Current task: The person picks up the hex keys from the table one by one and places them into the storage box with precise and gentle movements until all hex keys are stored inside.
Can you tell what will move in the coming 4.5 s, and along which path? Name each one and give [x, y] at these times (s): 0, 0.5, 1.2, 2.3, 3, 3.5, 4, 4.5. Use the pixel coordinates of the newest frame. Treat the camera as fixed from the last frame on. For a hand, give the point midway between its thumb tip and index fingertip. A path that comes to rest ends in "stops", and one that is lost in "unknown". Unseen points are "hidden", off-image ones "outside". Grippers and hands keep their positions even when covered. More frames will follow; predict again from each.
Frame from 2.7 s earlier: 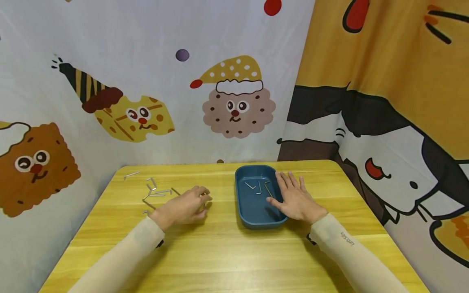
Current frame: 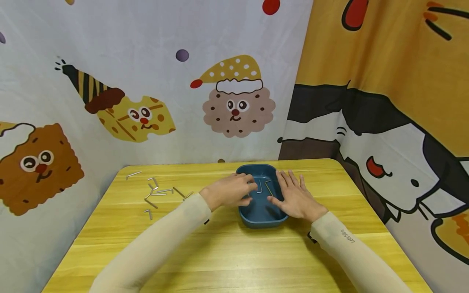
left hand: [256, 196] [266, 195] [274, 199] [249, 188] [216, 185] [198, 194] [187, 206] [192, 209]

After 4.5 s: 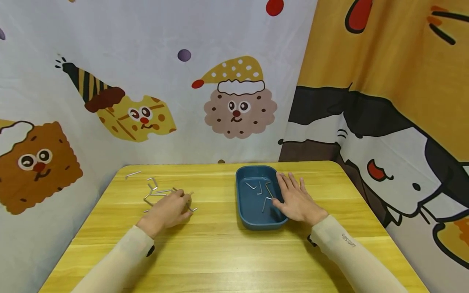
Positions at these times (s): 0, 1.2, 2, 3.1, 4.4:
medium silver hex key: [191, 209] hidden hidden [228, 196] [251, 193]
left hand: [191, 210] [198, 209] [206, 204] [233, 194] [256, 189]

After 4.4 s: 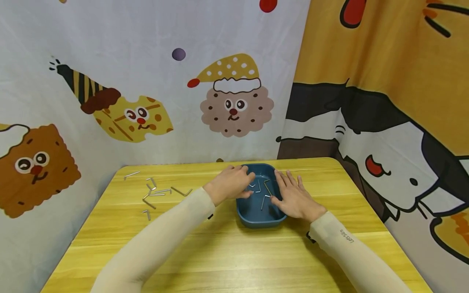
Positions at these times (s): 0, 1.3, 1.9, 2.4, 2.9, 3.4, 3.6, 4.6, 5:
medium silver hex key: [248, 191] [255, 200] stops
left hand: [254, 187] [262, 192] [252, 181] [222, 181] [196, 184] [186, 190] [185, 192] stops

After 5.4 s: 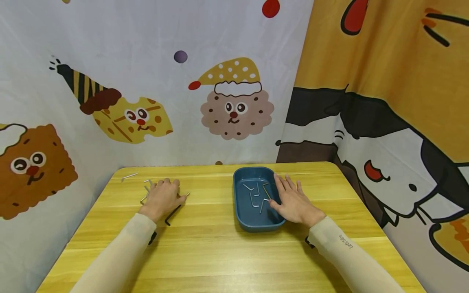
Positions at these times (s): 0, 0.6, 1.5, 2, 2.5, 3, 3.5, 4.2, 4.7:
long silver hex key: [181, 195] [187, 194] [205, 193] [216, 194] [228, 193] [243, 196] [248, 200] [250, 203] [250, 207]
left hand: [183, 195] [189, 190] [206, 190] [219, 191] [231, 190] [246, 191] [252, 195] [253, 199] [259, 197]

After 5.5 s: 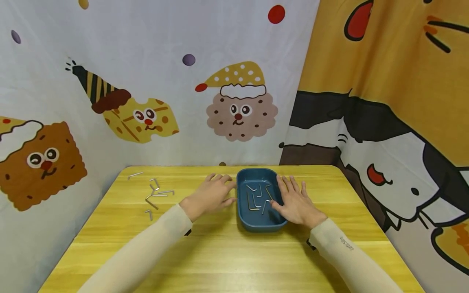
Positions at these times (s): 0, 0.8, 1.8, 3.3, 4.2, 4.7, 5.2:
left hand: [237, 195] [202, 204] [178, 213] [181, 214] stops

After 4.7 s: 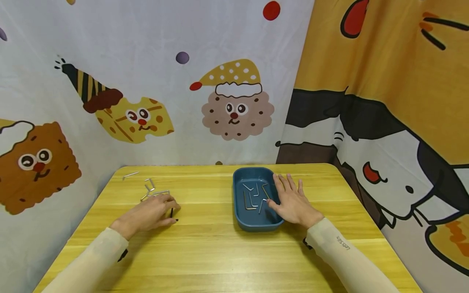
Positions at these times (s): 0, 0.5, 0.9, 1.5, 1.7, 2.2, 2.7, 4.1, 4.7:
black hex key: [172, 213] [173, 212] [175, 210] [179, 208] [180, 207] [187, 205] [195, 204] [229, 202] [240, 205]
left hand: [178, 216] [180, 213] [181, 211] [185, 207] [187, 206] [193, 205] [201, 204] [236, 204] [244, 208]

